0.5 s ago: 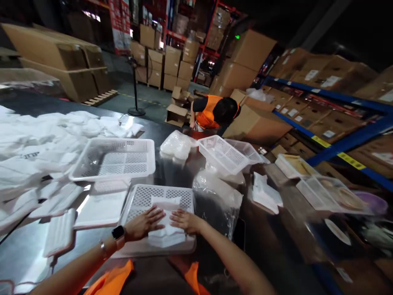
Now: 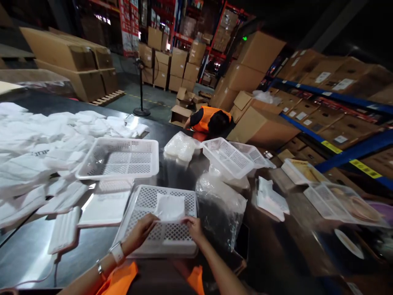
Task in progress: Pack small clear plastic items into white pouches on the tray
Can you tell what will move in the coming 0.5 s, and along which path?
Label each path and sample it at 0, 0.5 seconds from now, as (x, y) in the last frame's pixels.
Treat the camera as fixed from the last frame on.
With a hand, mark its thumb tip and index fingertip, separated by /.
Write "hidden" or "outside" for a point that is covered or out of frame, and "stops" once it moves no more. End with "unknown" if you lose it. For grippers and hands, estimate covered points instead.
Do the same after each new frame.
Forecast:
left hand: (156, 222)/(159, 224) (155, 206)/(154, 214)
right hand: (183, 219)/(180, 223) (181, 205)/(185, 216)

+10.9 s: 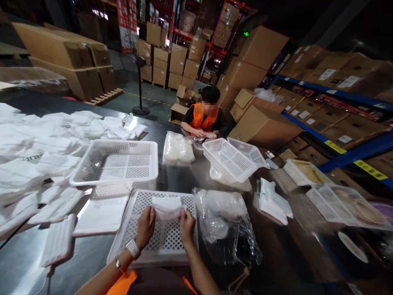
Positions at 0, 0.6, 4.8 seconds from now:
left hand: (152, 209)/(153, 218) (152, 210)/(150, 218) (156, 231)/(166, 218)

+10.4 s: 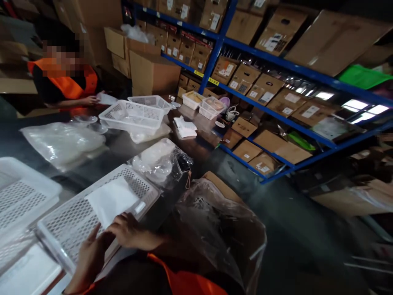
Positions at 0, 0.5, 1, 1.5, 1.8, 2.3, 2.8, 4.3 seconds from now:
white pouch: (113, 202) (115, 203) (117, 204) (124, 204) (128, 202) (128, 203) (120, 197) (119, 197)
thin white backing strip: hidden (151, 197) (208, 194) hidden hidden hidden hidden hidden
right hand: (111, 235)/(108, 231) (172, 186)/(162, 188) unknown

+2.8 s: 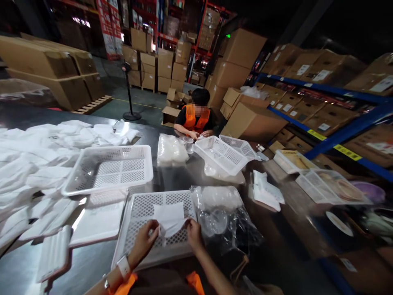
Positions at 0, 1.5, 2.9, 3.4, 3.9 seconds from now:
white pouch: hidden hidden hidden (103, 219) (127, 209)
round clear plastic lid: hidden hidden hidden (216, 223) (229, 240)
left hand: (158, 225)/(158, 228) (152, 215)/(153, 219) unknown
right hand: (187, 219)/(183, 226) (184, 210)/(183, 218) (160, 240)/(153, 242) (216, 229)/(212, 223) (226, 233)/(227, 236)

